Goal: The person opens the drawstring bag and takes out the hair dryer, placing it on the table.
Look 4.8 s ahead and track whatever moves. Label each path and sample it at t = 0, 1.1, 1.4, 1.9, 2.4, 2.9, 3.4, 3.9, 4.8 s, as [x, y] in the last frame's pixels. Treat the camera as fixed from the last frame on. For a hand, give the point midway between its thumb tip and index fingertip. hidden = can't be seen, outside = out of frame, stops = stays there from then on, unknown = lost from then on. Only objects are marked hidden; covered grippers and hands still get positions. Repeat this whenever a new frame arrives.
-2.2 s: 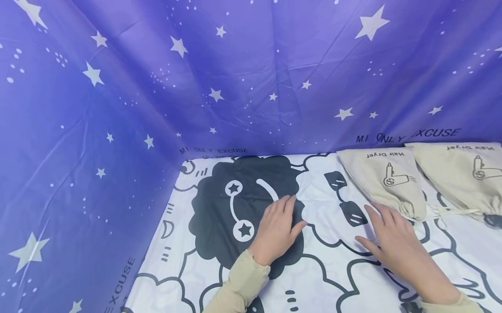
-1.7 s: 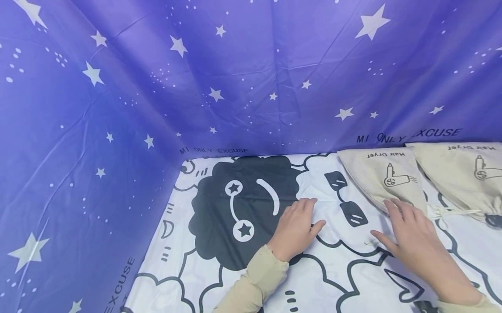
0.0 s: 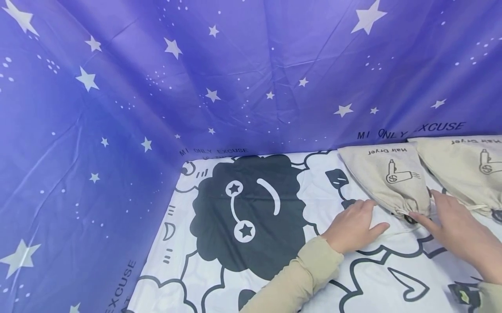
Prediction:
beige drawstring hair dryer bag: [390, 175] [388, 174] [389, 174] [388, 174] [387, 173] [383, 174] [376, 176] [363, 177] [342, 180]
left hand: [389, 214] [410, 214] [413, 213] [413, 208] [407, 208] [400, 210] [395, 212] [383, 212] [360, 214]
right hand: [431, 199] [424, 196] [425, 198] [421, 203] [421, 195] [412, 198] [403, 208] [390, 207] [366, 205]

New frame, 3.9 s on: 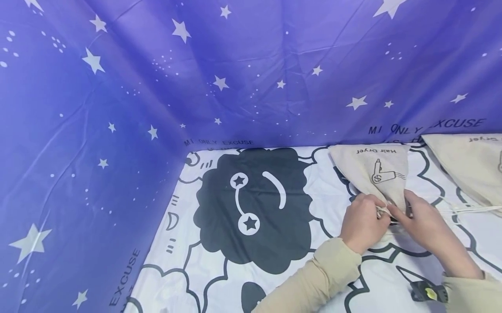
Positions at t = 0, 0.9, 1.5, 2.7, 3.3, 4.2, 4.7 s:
beige drawstring hair dryer bag: [376, 173] [353, 176] [339, 175] [320, 174] [309, 175] stops
left hand: [395, 211] [370, 212] [358, 211] [330, 207] [318, 211] [306, 207] [316, 212]
right hand: [402, 206] [377, 202] [362, 201] [339, 197] [327, 199] [330, 215] [329, 217]

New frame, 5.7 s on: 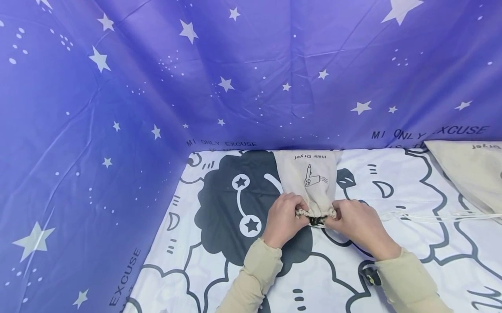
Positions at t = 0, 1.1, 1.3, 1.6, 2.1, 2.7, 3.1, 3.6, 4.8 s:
left hand: [310, 216] [302, 214] [302, 213] [301, 211] [303, 209] [300, 208] [297, 210] [294, 211] [284, 213]
right hand: [343, 221] [342, 217] [341, 216] [341, 215] [342, 213] [346, 213] [345, 213] [350, 213] [361, 220]

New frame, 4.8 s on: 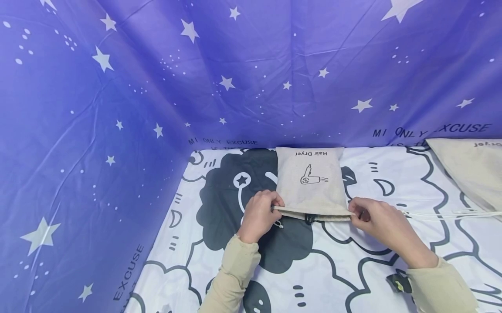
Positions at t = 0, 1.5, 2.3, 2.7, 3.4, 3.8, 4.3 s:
beige drawstring hair dryer bag: [311, 181] [310, 183] [307, 183] [305, 183] [303, 183] [300, 186] [298, 186]
left hand: [284, 211] [281, 213] [275, 204] [271, 201] [266, 196] [263, 195] [260, 190]
right hand: [361, 218] [354, 227] [346, 229] [338, 230] [328, 233] [322, 236] [311, 239]

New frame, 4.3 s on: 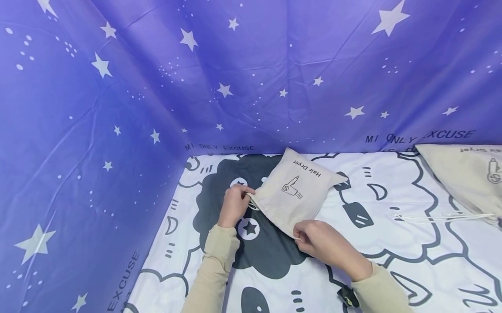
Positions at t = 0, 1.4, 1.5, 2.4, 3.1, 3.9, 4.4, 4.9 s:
left hand: [257, 195] [258, 214] [262, 217] [270, 215] [271, 217] [277, 217] [274, 218] [269, 220]
right hand: [308, 243] [354, 184] [354, 181] [352, 187] [355, 192] [342, 181] [344, 185] [349, 183]

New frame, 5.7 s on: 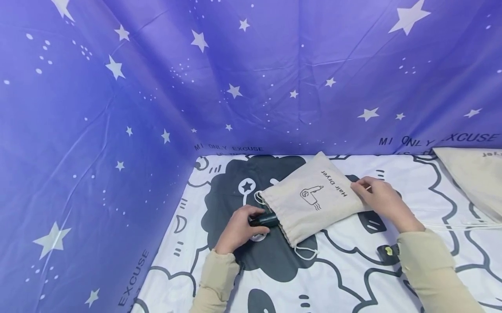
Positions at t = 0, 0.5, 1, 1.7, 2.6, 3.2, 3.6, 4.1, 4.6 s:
left hand: [274, 222] [282, 221] [273, 224] [280, 222] [264, 223] [275, 225] [268, 228] [265, 230] [259, 232]
right hand: [361, 185] [356, 189] [365, 184] [363, 192] [368, 191] [364, 190] [367, 187] [369, 189] [376, 190]

